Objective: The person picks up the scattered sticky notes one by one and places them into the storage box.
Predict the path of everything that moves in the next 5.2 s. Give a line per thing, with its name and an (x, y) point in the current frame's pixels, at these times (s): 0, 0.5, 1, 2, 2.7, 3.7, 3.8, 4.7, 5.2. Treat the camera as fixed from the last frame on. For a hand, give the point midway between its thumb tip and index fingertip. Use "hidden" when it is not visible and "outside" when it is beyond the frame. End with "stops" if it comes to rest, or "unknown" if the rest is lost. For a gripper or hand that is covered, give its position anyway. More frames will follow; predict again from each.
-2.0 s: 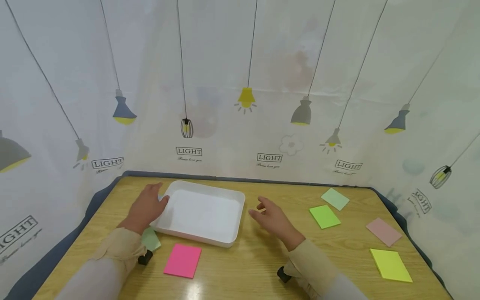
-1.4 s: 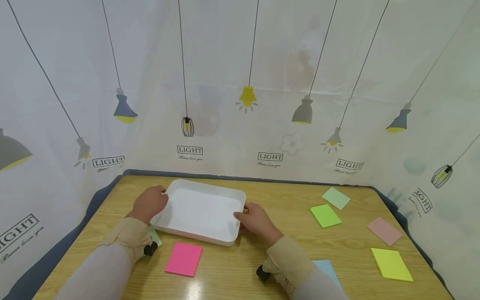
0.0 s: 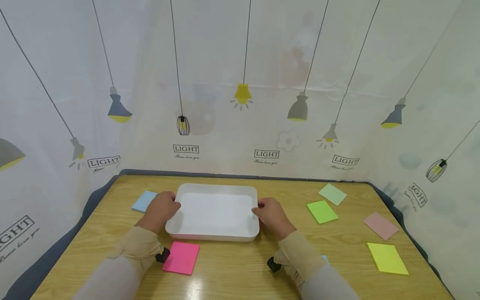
white rectangular storage tray: (215, 212) (237, 213) (254, 215) (266, 216) stops
left hand: (180, 202) (200, 204) (216, 206) (226, 207) stops
right hand: (254, 206) (273, 207) (290, 206) (301, 207) (316, 195) (315, 209) (314, 209) (323, 206) (335, 205)

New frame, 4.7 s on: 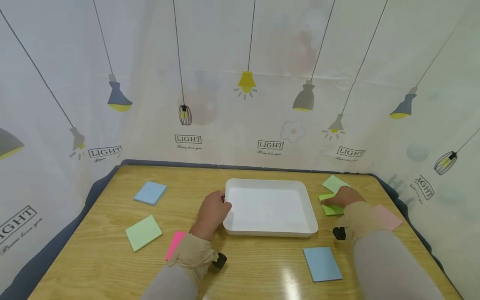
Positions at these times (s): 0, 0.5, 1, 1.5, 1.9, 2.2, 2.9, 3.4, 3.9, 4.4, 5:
neon green sticky note pad: (331, 204) (335, 204) (324, 175) (286, 177) (261, 192) (249, 197) (238, 202) stops
right hand: (327, 199) (339, 198) (326, 169) (291, 171) (267, 185) (256, 189) (245, 193) (247, 195) (248, 196) (249, 196) (256, 187)

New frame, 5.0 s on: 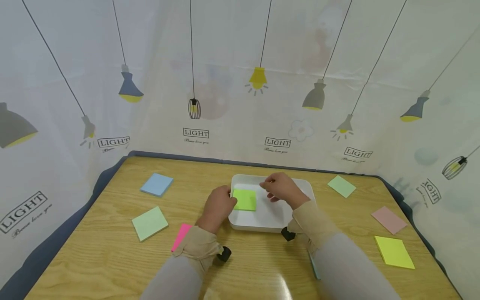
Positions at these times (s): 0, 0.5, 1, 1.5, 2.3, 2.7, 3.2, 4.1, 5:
right hand: (262, 184) (289, 171) (319, 172) (332, 178) (333, 180) (335, 183) (341, 186) (341, 189) (333, 181)

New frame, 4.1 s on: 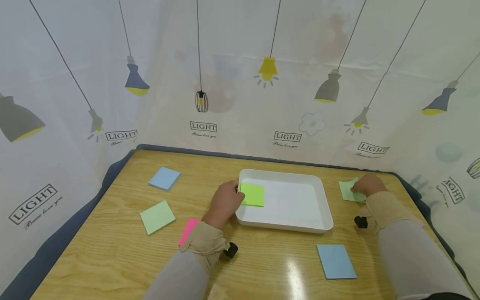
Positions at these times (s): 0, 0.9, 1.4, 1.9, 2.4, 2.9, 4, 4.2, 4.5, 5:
pale green sticky note pad: (353, 190) (345, 186) (345, 181) (322, 168) (291, 176) (268, 182) (252, 191) stops
right hand: (353, 187) (345, 178) (344, 169) (323, 158) (293, 167) (273, 175) (260, 187) stops

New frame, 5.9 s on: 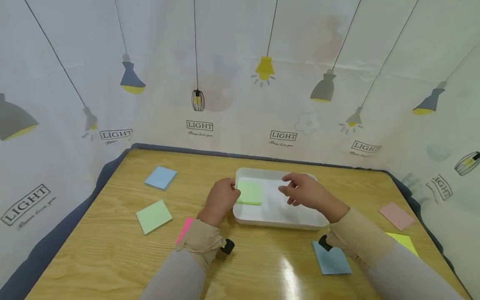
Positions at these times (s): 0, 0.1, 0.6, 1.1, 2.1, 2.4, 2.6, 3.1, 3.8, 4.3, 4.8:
blue sticky note pad: (331, 258) (331, 258) (331, 258) (331, 258) (340, 256) (341, 256) (342, 255) (343, 255) (345, 258) (342, 252) (329, 241)
right hand: (279, 184) (285, 185) (322, 206) (324, 237) (324, 253) (325, 254) (325, 252) (326, 248) (330, 243) (329, 236) (327, 226)

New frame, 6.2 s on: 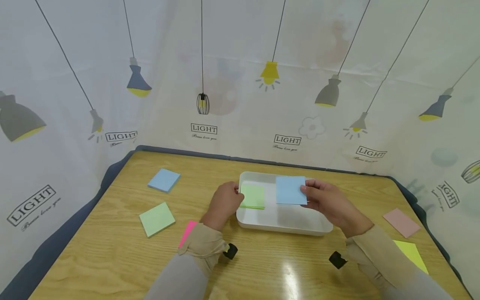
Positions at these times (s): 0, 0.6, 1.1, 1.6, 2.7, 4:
blue sticky note pad: (291, 190) (268, 178) (257, 184) (252, 191) (252, 193) (252, 194)
right hand: (298, 186) (275, 174) (265, 179) (259, 187) (262, 191) (334, 194)

